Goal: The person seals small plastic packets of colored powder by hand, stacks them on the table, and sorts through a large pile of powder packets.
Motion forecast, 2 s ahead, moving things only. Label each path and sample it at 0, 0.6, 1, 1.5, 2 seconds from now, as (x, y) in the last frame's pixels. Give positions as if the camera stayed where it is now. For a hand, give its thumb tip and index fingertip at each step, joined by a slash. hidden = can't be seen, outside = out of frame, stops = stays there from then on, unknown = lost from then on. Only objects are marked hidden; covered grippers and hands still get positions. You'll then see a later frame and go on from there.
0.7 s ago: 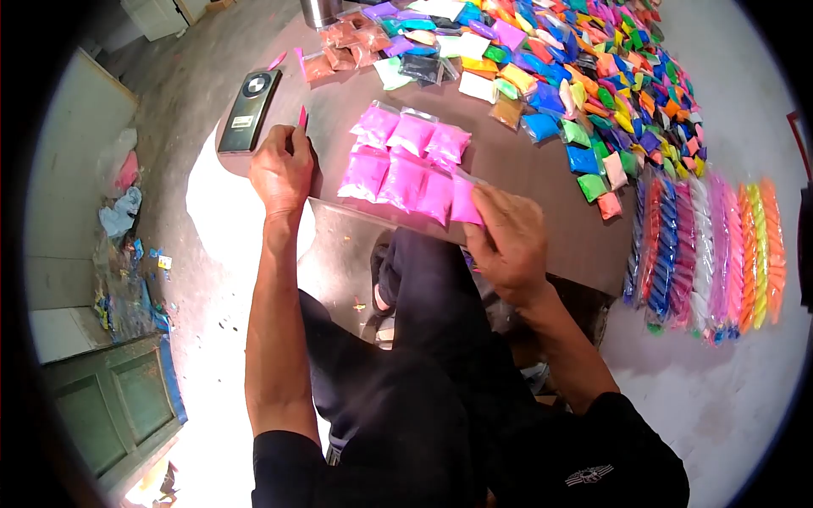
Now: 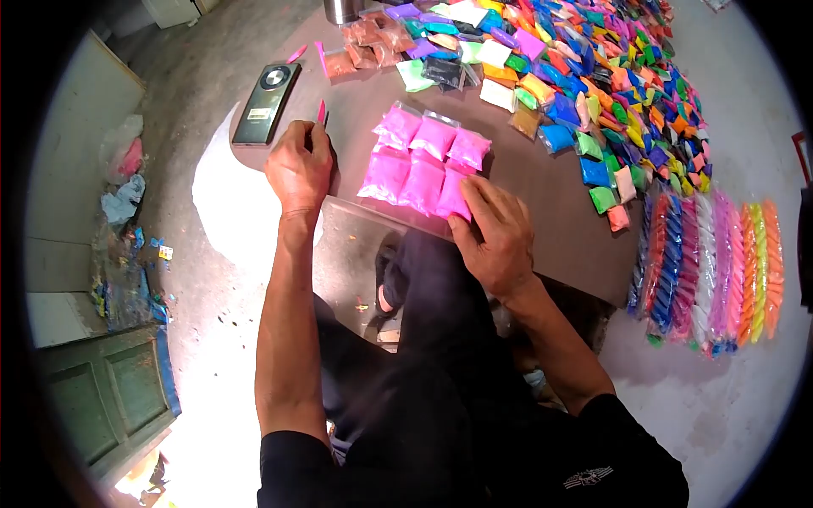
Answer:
left hand: (318, 126)/(315, 132) (328, 128)/(319, 134) (299, 219)/(299, 222) (273, 214)/(261, 195) (248, 225)/(239, 219)
right hand: (459, 217)/(466, 184) (498, 231)/(504, 210) (499, 225)/(500, 207) stops

